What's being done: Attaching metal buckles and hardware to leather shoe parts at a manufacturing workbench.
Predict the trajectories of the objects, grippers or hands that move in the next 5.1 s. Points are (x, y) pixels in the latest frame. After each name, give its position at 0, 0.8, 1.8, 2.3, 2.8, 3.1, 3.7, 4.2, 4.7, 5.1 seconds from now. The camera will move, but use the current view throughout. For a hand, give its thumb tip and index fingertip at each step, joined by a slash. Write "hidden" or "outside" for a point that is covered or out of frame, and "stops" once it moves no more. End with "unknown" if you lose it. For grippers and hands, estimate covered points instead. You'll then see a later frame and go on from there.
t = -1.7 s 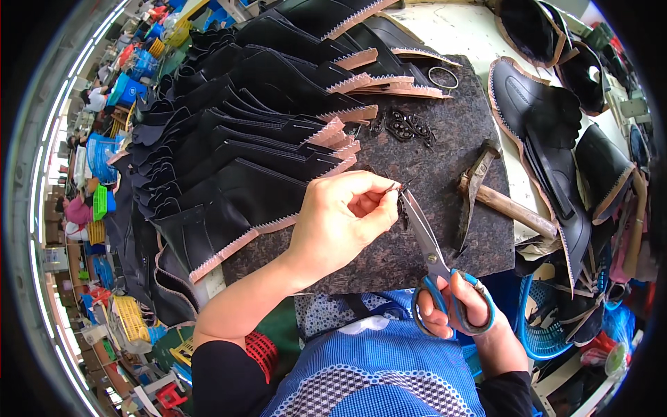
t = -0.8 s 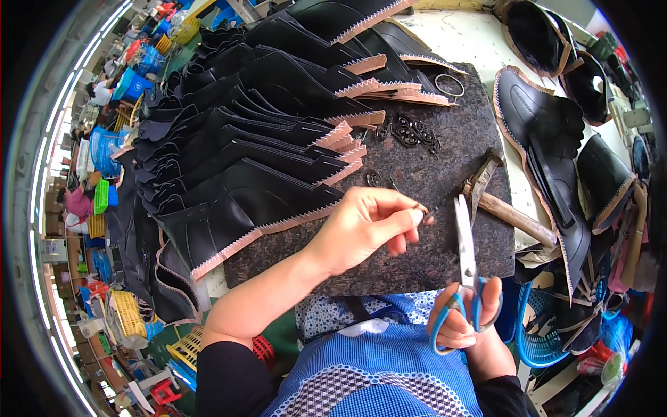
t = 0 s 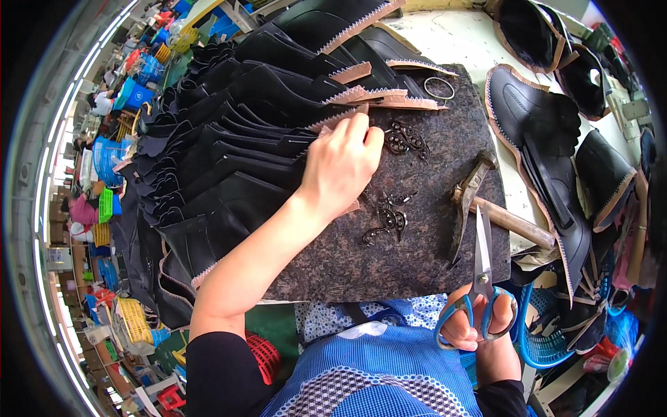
blue-handled scissors: (483, 281) (422, 267) (433, 272) (484, 276) (489, 276) (476, 277) (423, 273) (416, 282) (433, 279) (435, 281)
small dark metal buckle: hidden (379, 191) (395, 199) hidden hidden hidden hidden hidden hidden hidden
small dark metal buckle: hidden hidden hidden hidden hidden hidden (384, 203) (369, 217) (383, 213) (390, 225)
left hand: (373, 146)/(371, 138) (375, 205)/(376, 175) (383, 210)/(387, 185) (403, 207)/(401, 192) (344, 148)/(345, 142) (385, 170)/(378, 170) (376, 212)/(386, 200) (361, 220)/(371, 206) (376, 217)/(389, 209) (383, 225)/(394, 217)
right hand: (516, 296)/(461, 336) (451, 275)/(411, 320) (472, 266)/(436, 332) (520, 276)/(471, 335) (523, 282)/(469, 335) (504, 290)/(451, 329) (442, 291)/(416, 321) (434, 299)/(415, 328) (468, 281)/(429, 335) (467, 288)/(432, 333)

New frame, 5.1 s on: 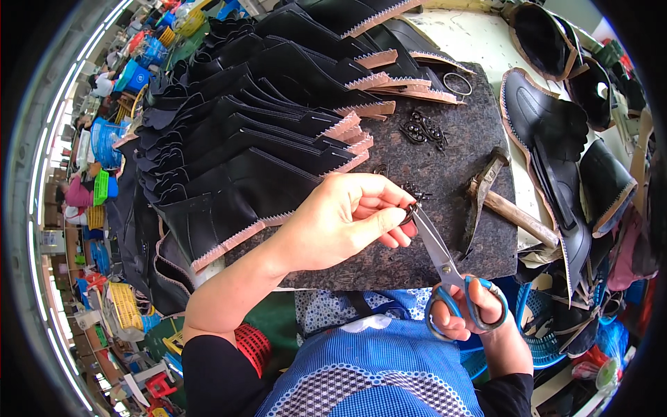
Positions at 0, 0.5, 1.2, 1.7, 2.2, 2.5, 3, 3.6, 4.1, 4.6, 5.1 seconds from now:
blue-handled scissors: (448, 272) (468, 279) (460, 258) (440, 261) (431, 260) (438, 265) (495, 267) (500, 262) (501, 268) (500, 266) (497, 263)
small dark metal buckle: hidden hidden (424, 174) (397, 171) (400, 177) (412, 182) hidden hidden hidden hidden hidden
left hand: (403, 212)/(413, 205) (396, 178)/(404, 170) (409, 177)/(412, 165) (395, 181)/(394, 167) (395, 189)/(393, 179) (390, 185)/(393, 178) (404, 173)/(403, 162) (407, 149)/(405, 146) (418, 173)/(428, 161) (408, 163)/(425, 143) (405, 166)/(403, 161)
right hand: (480, 279)/(442, 325) (497, 286)/(459, 332) (496, 269)/(445, 317) (473, 273)/(425, 319) (439, 282)/(416, 303) (475, 262)/(433, 322) (525, 268)/(485, 323) (532, 267)/(485, 320) (531, 276)/(478, 321) (528, 279)/(475, 319) (524, 276)/(471, 312)

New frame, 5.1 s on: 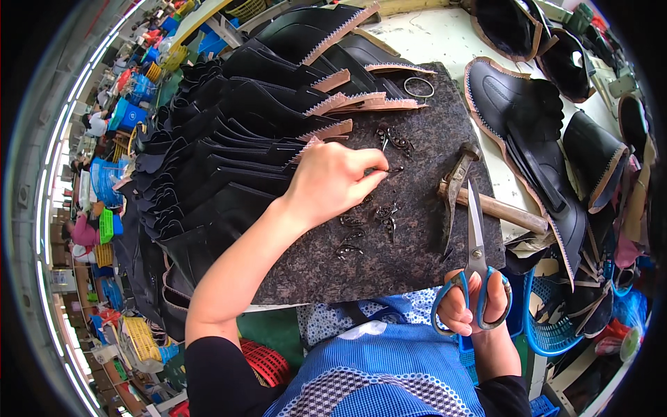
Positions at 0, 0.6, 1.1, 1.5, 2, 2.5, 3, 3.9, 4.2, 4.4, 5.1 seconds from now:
blue-handled scissors: (477, 259) (432, 258) (397, 277) (398, 277) (390, 274) (395, 272) (434, 277) (483, 258) (481, 257) (482, 256) (420, 267)
small dark metal buckle: (390, 171) (362, 215) (354, 209) (347, 213) (347, 204) (349, 209) (369, 206) hidden hidden hidden hidden
left hand: (375, 178)/(372, 173) (359, 234)/(363, 207) (344, 223)/(343, 191) (341, 221)/(341, 193) (342, 215)/(338, 189) (340, 214)/(340, 195) (359, 213)/(361, 194) (386, 156)/(388, 145) (398, 167)/(397, 146) (392, 167)/(393, 154) (374, 185)/(373, 174)
right hand: (507, 268)/(458, 311) (432, 290)/(418, 307) (413, 289)/(398, 324) (413, 288)/(399, 323) (410, 277)/(383, 322) (412, 283)/(394, 320) (473, 267)/(443, 330) (522, 264)/(469, 314) (516, 266)/(461, 311) (516, 268)/(462, 309) (450, 275)/(417, 319)

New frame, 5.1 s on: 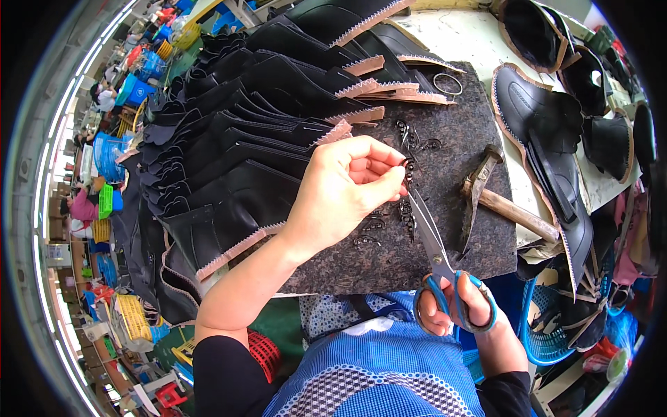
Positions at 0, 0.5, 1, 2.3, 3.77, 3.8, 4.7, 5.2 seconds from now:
blue-handled scissors: (440, 264) (435, 257) (432, 256) (509, 271) (450, 258) (452, 258) (491, 273) (474, 256)
small dark metal buckle: (407, 170) (399, 177) (393, 180) hidden hidden hidden hidden hidden
left hand: (403, 176)/(402, 165) (386, 183)/(385, 178) (393, 189)/(388, 187) (381, 183)/(391, 166) (407, 180)/(410, 168) (406, 181)/(410, 170) (416, 155)/(409, 138) (404, 180)/(410, 156)
right hand: (470, 274)/(430, 317) (467, 261)/(426, 314) (460, 263)/(424, 310) (541, 275)/(489, 325) (483, 254)/(435, 311) (487, 253)/(442, 314) (528, 272)/(479, 327) (510, 260)/(461, 319)

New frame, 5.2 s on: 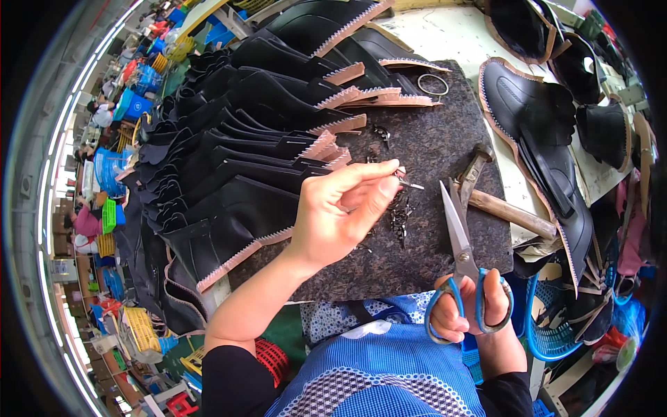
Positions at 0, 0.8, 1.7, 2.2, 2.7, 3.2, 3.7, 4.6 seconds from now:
blue-handled scissors: (465, 260) (424, 259) (432, 259) (503, 258) (481, 247) (429, 256) (419, 253) (476, 67)
small dark metal buckle: (405, 180) (384, 176) (390, 183) hidden hidden hidden hidden hidden
small dark metal buckle: (381, 133) (381, 133) (381, 133) (396, 143) (410, 152) (379, 178) (372, 183) (347, 184)
left hand: (389, 187)/(393, 162) (373, 188)/(373, 162) (375, 183)/(376, 169) (385, 144)/(390, 138) (400, 151)/(406, 143) (373, 187)/(377, 164) (364, 194)/(370, 172) (342, 192)/(342, 177)
right hand: (502, 262)/(454, 323) (461, 258)/(418, 321) (468, 246)/(446, 317) (536, 252)/(496, 313) (517, 255)/(459, 305) (460, 261)/(419, 314) (433, 270)/(412, 307) (474, 94)/(496, 90)

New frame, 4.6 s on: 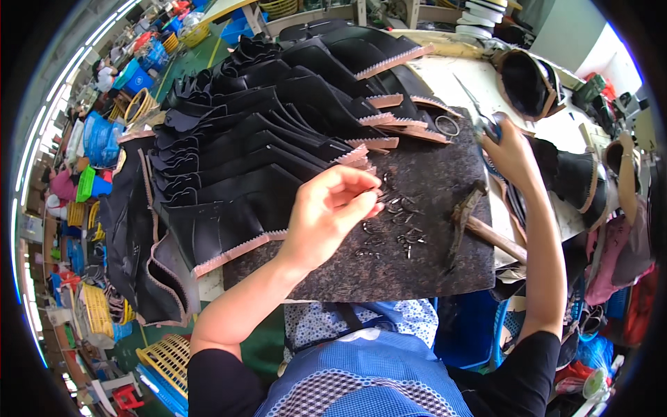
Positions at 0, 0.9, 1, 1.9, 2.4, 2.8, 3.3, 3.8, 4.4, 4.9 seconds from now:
blue-handled scissors: (484, 117) (461, 118) stops
small dark metal buckle: (378, 191) (305, 242) (305, 245) (284, 247) (293, 214) (271, 231) (262, 248) (276, 239) (264, 221) (252, 223)
black leather shoe upper: (246, 211) (246, 211) (246, 211) (246, 211) (246, 211) (246, 211) (246, 211) (246, 211) (237, 223) (211, 176)
left hand: (372, 197)/(373, 185) (300, 243)/(312, 236) (299, 244)/(312, 239) (300, 261)/(304, 253) (294, 238)/(289, 216) (277, 235)/(286, 230) (270, 249)/(285, 251) (256, 254)/(261, 241) (200, 211)/(197, 201) (159, 220)/(150, 211)
right hand: (479, 139)/(496, 139) (328, 255)/(318, 234) (325, 267)/(314, 236) (313, 272)/(307, 230) (318, 219)/(322, 210) (295, 258)/(284, 224) (291, 271)/(279, 246) (298, 248)/(296, 238) (275, 219)/(272, 217) (265, 223)/(263, 218)

